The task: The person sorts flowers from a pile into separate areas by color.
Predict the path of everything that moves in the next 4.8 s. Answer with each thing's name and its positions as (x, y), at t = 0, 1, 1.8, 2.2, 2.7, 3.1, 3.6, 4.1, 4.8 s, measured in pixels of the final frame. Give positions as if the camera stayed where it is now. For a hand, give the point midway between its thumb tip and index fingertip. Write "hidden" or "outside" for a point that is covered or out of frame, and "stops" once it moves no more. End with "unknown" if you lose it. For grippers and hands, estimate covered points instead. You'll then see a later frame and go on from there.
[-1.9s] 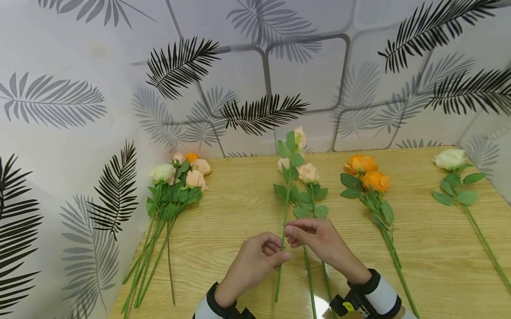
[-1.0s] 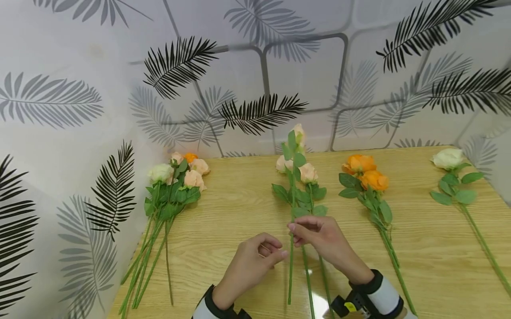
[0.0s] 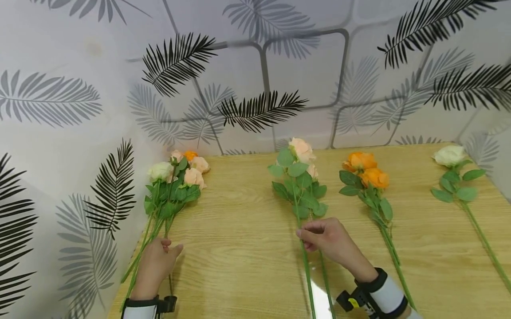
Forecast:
peach rose with green stem: (297, 206) (290, 212) (288, 215) stops
pink rosebud with brown stem: (167, 224) (169, 221) (171, 218) (172, 212) (182, 205) (196, 197) (227, 192) (264, 199) (286, 202)
left hand: (184, 237) (182, 244) (184, 238) (186, 235) (198, 231) (210, 230) (236, 237) (265, 249) (286, 256)
right hand: (294, 229) (296, 241) (294, 244) (294, 245) (295, 245) (295, 241) (282, 229) (278, 218) (279, 218)

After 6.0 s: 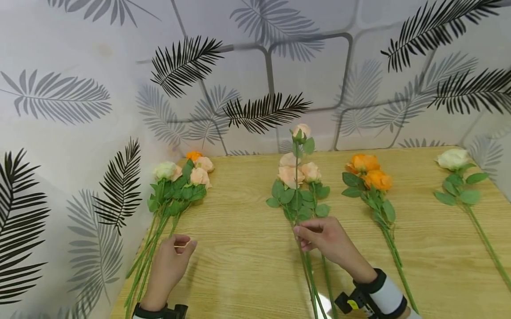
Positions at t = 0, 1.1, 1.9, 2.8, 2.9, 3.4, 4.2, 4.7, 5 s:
pink rosebud with brown stem: (297, 209) (298, 217) (298, 221) stops
large peach rose with broad leaves: (177, 218) (177, 218) (178, 218) (186, 216) (187, 216) (190, 209) (225, 201) (253, 204) (266, 209)
left hand: (201, 233) (176, 244) (175, 249) (187, 245) (188, 244) (196, 237) (233, 235) (258, 241) (268, 245)
right hand: (292, 225) (299, 237) (300, 241) (301, 241) (300, 241) (299, 240) (291, 236) (286, 234) (282, 230)

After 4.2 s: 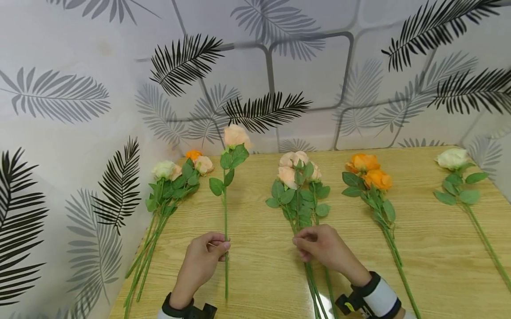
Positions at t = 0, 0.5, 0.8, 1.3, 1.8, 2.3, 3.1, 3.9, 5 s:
large peach rose with broad leaves: (225, 200) (253, 204) (266, 208) (282, 213) (288, 214) (296, 216) (298, 220) (300, 222) (301, 223)
left hand: (233, 234) (259, 241) (269, 245) (283, 252) (284, 253) (252, 236) (178, 229) (156, 231) (162, 226)
right hand: (292, 236) (286, 233) (283, 230) (281, 228) (283, 228) (291, 229) (297, 237) (301, 242) (303, 243)

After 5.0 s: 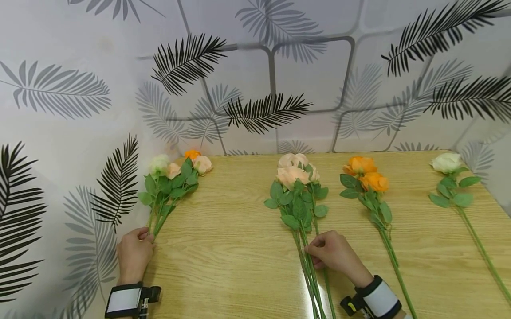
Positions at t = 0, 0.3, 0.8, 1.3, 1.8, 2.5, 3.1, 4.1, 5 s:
white rose with green stem: (152, 214) (154, 212) (160, 208) (176, 205) (199, 201) (236, 202) (264, 203) (267, 205) (295, 205)
left hand: (160, 225) (164, 223) (172, 219) (185, 219) (208, 216) (240, 217) (266, 221) (276, 222) (219, 216)
right hand: (302, 244) (302, 243) (304, 240) (306, 235) (303, 233) (295, 234) (280, 230) (276, 245) (298, 233)

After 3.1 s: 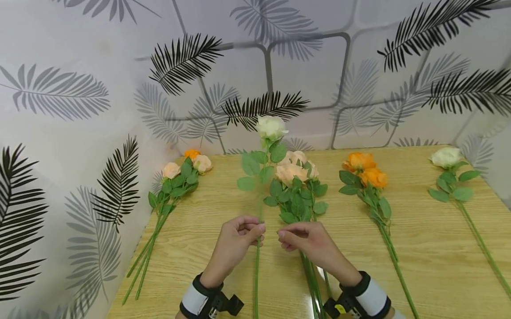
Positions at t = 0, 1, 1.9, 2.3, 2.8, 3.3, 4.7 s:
white rose with green stem: (261, 200) (262, 202) (290, 202) (308, 200) (338, 199) (380, 204) (461, 217)
left hand: (264, 218) (274, 219) (218, 214) (181, 224) (167, 235) (167, 237) (158, 244)
right hand: (279, 227) (275, 242) (296, 230) (310, 226) (337, 223) (377, 224) (438, 233)

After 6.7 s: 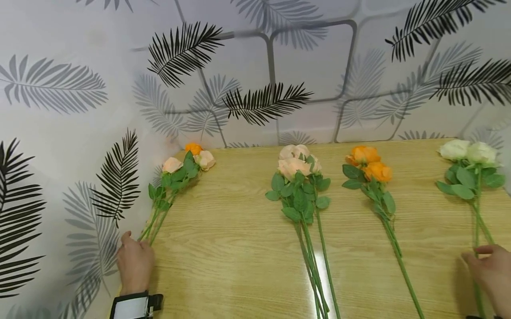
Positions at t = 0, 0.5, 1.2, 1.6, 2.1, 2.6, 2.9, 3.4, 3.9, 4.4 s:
pale peach rose with short stem: (178, 190) (181, 191) (181, 188) (185, 186) (200, 181) (221, 173) (232, 174) (264, 179) (279, 183) (288, 187)
left hand: (149, 231) (160, 238) (172, 226) (182, 225) (199, 221) (226, 221) (241, 223) (267, 233) (281, 240) (290, 247)

